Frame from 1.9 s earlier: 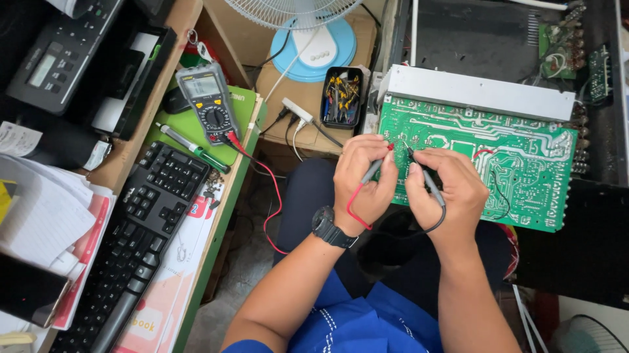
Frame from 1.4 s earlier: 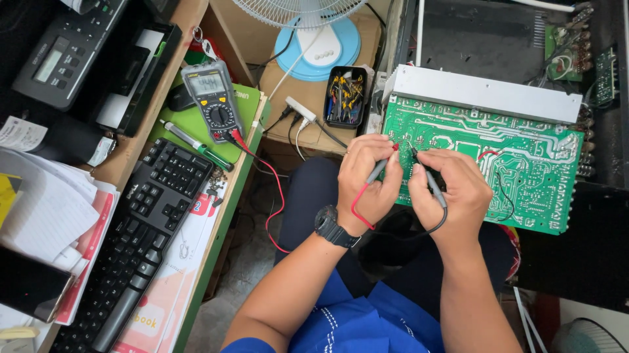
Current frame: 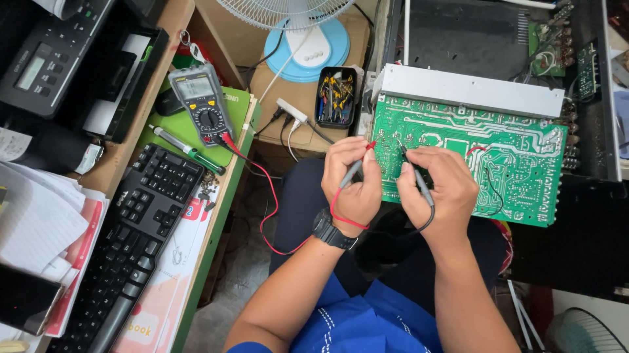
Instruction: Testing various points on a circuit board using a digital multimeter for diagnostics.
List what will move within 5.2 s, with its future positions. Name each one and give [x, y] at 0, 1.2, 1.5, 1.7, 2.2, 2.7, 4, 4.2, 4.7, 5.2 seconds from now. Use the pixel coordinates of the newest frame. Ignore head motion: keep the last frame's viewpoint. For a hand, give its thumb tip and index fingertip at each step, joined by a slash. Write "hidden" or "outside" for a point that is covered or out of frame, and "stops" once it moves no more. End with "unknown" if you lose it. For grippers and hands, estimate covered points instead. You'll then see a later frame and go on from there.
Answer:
red and grey multimeter probe: [356, 167] [357, 164] [357, 164] [357, 164] [359, 164] [361, 167] [350, 154] stops

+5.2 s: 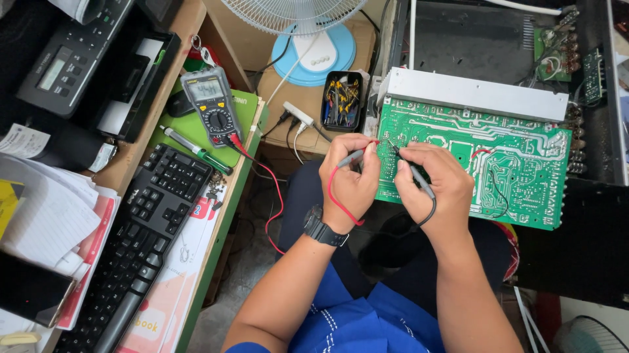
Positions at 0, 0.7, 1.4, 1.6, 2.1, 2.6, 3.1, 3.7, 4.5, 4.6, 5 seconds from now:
red and grey multimeter probe: [357, 155] [358, 154] [357, 154] [359, 153] [357, 154] [357, 154] [356, 155] [355, 157] [363, 179] [363, 181] [371, 185]
black and grey multimeter probe: [414, 172] [414, 172] [414, 172] [415, 172] [415, 172] [414, 172] [414, 173] [427, 170] [429, 223] stops
left hand: [371, 145]/[367, 147] [371, 144]/[365, 146] [372, 145]/[367, 147] [372, 144]/[368, 147] [372, 143]/[368, 147] [373, 144]/[367, 147] [373, 144]/[367, 149] [372, 146]/[370, 149] [382, 162]/[388, 135] [383, 164]/[389, 135] [384, 168]/[398, 145]
right hand: [404, 160]/[401, 156] [405, 160]/[400, 154] [403, 159]/[401, 155] [405, 159]/[402, 155] [404, 158]/[401, 154] [403, 158]/[401, 154] [402, 159]/[399, 155] [417, 155]/[417, 142] [413, 213]/[411, 196] [409, 214]/[411, 197] [407, 212]/[407, 200]

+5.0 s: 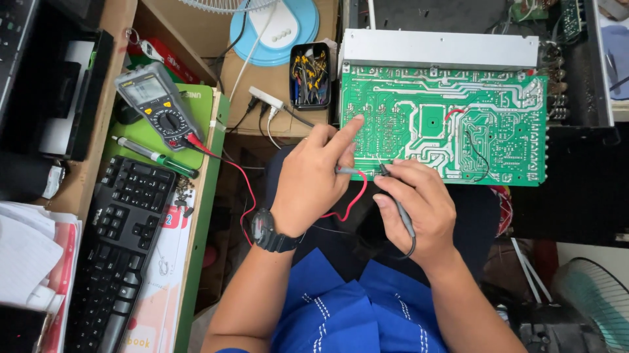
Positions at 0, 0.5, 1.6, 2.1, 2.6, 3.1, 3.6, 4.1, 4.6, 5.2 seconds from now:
red and grey multimeter probe: [338, 169] [344, 171] [337, 157] [334, 163] [333, 165] [332, 165] [332, 164] [331, 164] [331, 164] [295, 157]
black and grey multimeter probe: [398, 203] [398, 204] [396, 205] [396, 207] [399, 200] [402, 138] [397, 140] [395, 145] [398, 147] [409, 146]
left hand: [349, 148]/[361, 121] [351, 151]/[361, 121] [356, 140]/[354, 108] [355, 146]/[353, 109] [353, 147]/[352, 110] [352, 148]/[351, 109] [353, 145]/[351, 108] [354, 145]/[352, 109] [353, 145]/[350, 107] [316, 171]/[297, 107]
right hand: [376, 194]/[376, 180] [379, 196]/[377, 180] [375, 195]/[374, 181] [373, 197]/[372, 183] [383, 189]/[380, 173] [387, 130]/[385, 118] [381, 130]/[379, 119] [380, 134]/[378, 126] [380, 137]/[379, 130] [395, 134]/[391, 128]

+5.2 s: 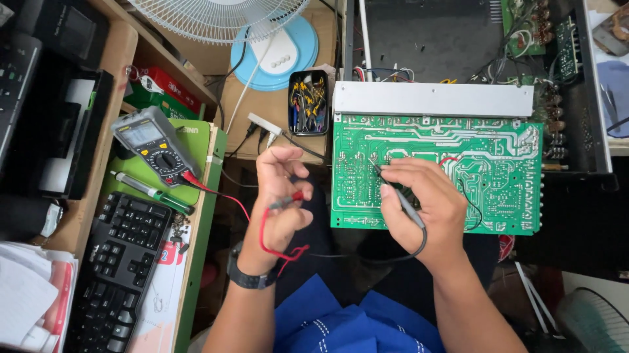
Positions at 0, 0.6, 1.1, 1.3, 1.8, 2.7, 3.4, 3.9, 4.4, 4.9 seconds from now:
red and grey multimeter probe: [287, 201] [294, 178] [324, 181] [327, 181] [328, 179] [328, 179] [151, 194] [162, 166] [172, 159] [177, 160]
left hand: [308, 214]/[290, 150] [283, 162]/[313, 162] [348, 177]/[344, 167] [348, 176]/[345, 169] [350, 173]/[346, 167] [349, 174]/[346, 167] [157, 188]/[158, 182] [165, 170]/[158, 163] [172, 163]/[163, 169] [178, 166]/[164, 162]
right hand: [386, 183]/[382, 178] [383, 185]/[379, 180] [383, 183]/[378, 178] [382, 182]/[378, 177] [382, 182]/[377, 177] [381, 182]/[377, 177] [385, 180]/[385, 167] [387, 177]/[390, 159] [385, 176]/[389, 159] [387, 176]/[388, 165]

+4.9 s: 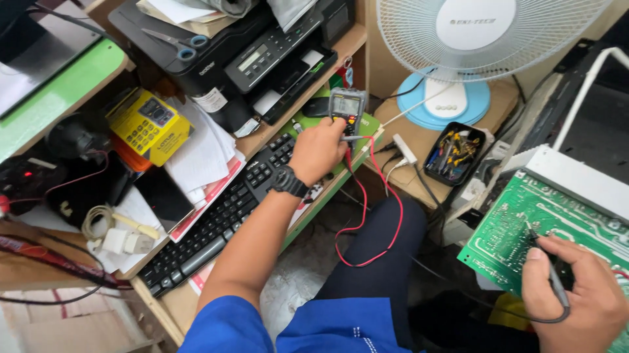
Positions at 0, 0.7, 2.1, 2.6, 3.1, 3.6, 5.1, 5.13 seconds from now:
red and grey multimeter probe: [345, 138] [465, 218] [490, 216] [487, 214] [485, 216] [487, 218] stops
left hand: [342, 143]/[336, 135] [495, 216]/[502, 208] [517, 218]/[516, 214] [516, 215]/[515, 211] [515, 216]/[514, 211] stops

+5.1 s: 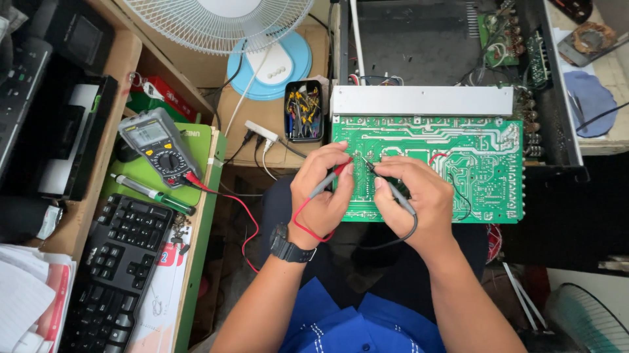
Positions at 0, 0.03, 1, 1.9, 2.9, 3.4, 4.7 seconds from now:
right hand: [380, 177]/[377, 172] [380, 177]/[377, 172] [383, 178]/[377, 172] [381, 179]/[377, 174] [392, 176]/[387, 173] stops

